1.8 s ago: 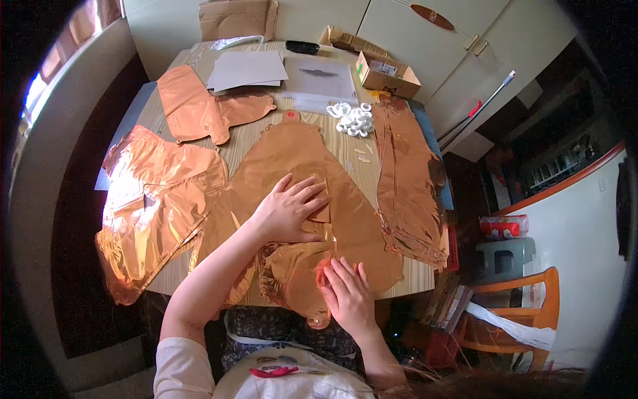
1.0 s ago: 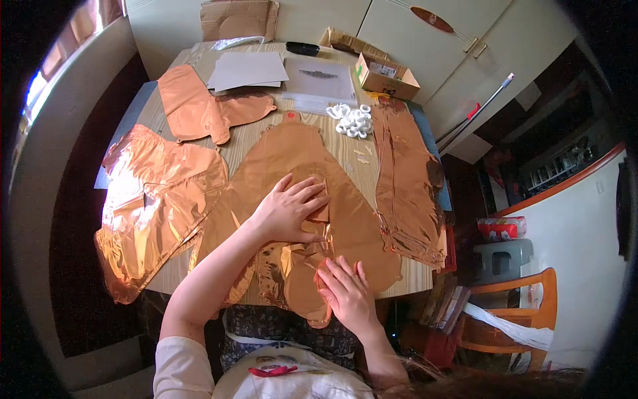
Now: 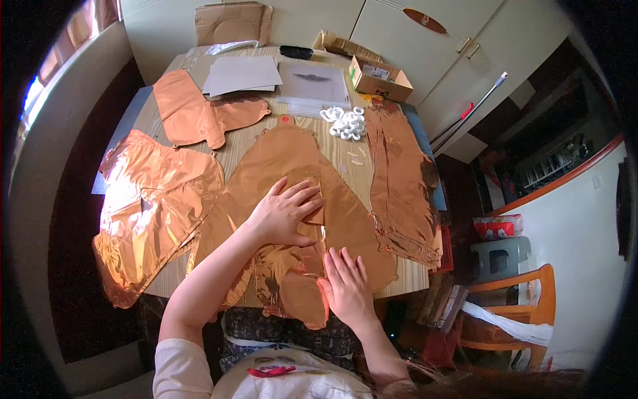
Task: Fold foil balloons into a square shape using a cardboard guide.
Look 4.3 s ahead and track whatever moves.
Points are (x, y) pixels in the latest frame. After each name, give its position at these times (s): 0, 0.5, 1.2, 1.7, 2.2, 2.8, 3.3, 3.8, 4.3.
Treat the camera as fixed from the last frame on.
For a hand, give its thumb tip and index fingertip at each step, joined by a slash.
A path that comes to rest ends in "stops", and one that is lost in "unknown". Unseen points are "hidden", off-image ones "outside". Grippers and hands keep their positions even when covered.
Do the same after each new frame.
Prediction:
right hand: (321, 281)/(327, 254) (320, 281)/(326, 255) (319, 279)/(326, 254) (319, 279)/(324, 254) (322, 280)/(327, 259) (330, 307)/(324, 293) (330, 307)/(324, 302) (332, 313)/(327, 309) (329, 314)/(324, 309)

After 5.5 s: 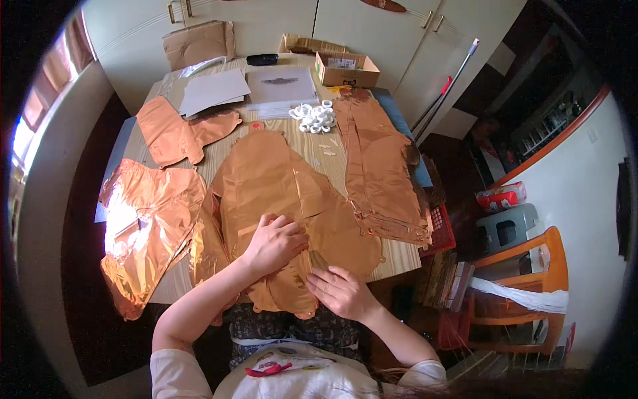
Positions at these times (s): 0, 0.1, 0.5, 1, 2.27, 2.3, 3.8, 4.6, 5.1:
left hand: (303, 247)/(304, 240) (303, 248)/(304, 240) (304, 248)/(303, 241) (304, 246)/(303, 241) (288, 240)/(291, 227) (281, 239)/(285, 226) (243, 235)/(238, 205) (298, 264)/(291, 208) (297, 264)/(292, 213)
right hand: (318, 293)/(311, 283) (320, 297)/(313, 288) (321, 282)/(320, 270) (301, 188)/(312, 172) (295, 200)/(289, 182) (296, 200)/(290, 182) (291, 220)/(293, 186) (295, 209)/(291, 187) (353, 245)/(370, 223)

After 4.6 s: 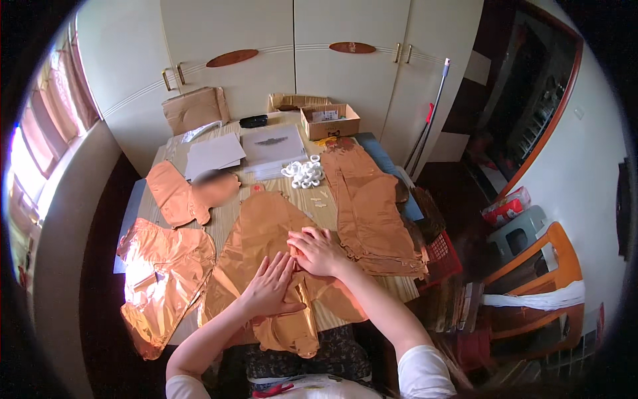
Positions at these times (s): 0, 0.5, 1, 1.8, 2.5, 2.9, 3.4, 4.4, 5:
right hand: (295, 259)/(290, 239) (350, 285)/(363, 262) (364, 290)/(374, 287) (272, 305)/(278, 303) (325, 300)/(314, 293) (321, 304)/(310, 296) (323, 304)/(312, 297) stops

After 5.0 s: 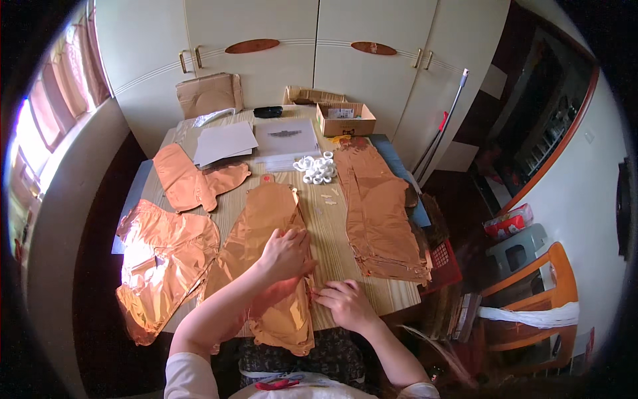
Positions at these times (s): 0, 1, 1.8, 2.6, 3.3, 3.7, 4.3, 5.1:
left hand: (315, 266)/(306, 235) (304, 255)/(301, 212) (300, 255)/(297, 204) (291, 224)/(294, 201) (255, 256)/(253, 232) (252, 282)/(244, 253) (264, 279)/(256, 251) (262, 280)/(256, 250)
right hand: (328, 303)/(318, 299) (327, 284)/(314, 277) (323, 304)/(314, 295) (317, 302)/(309, 297) (322, 252)/(316, 242) (312, 239)/(308, 227) (306, 239)/(308, 225) (301, 250)/(304, 226)

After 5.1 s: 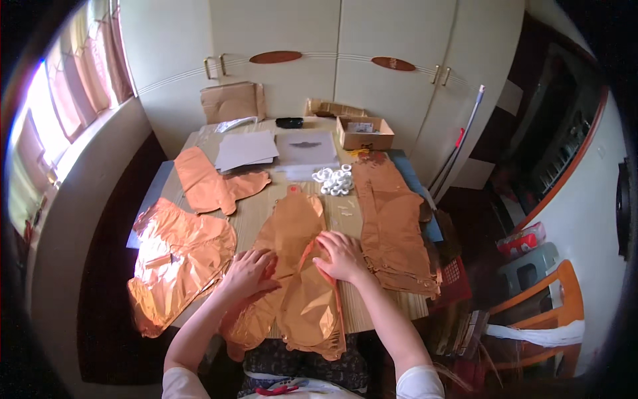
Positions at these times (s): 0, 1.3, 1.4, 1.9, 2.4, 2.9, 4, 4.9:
copper foil balloon: (297, 267) (293, 272) (293, 272) (291, 275) (296, 272) (298, 273) (311, 272) (311, 273)
left hand: (275, 284)/(272, 255) (225, 336)/(230, 338) (224, 336)/(227, 338) (222, 338)/(224, 333) (281, 337)/(275, 333) (255, 314)/(250, 298) (304, 281)/(300, 248) (293, 267)/(290, 235)
right hand: (315, 259)/(320, 235) (289, 290)/(282, 282) (289, 290)/(282, 282) (314, 301)/(306, 289) (317, 306)/(314, 293) (303, 295)/(297, 278) (333, 307)/(332, 306) (318, 306)/(309, 292)

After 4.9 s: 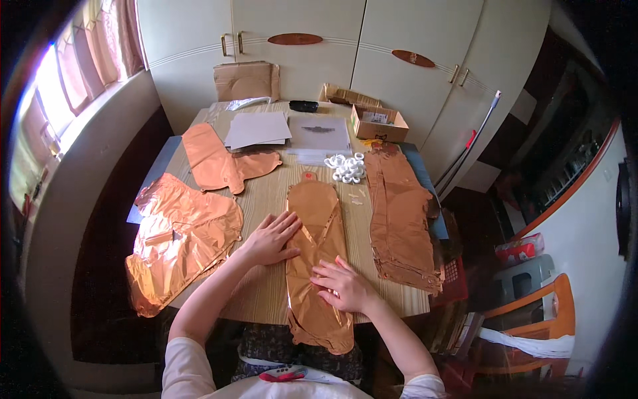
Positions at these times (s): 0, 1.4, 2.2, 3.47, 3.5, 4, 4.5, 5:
right hand: (321, 293)/(314, 279) (303, 296)/(288, 281) (302, 316)/(285, 306) (305, 316)/(289, 305) (304, 316)/(288, 306) (305, 317)/(286, 307) (307, 298)/(298, 268) (329, 260)/(333, 235)

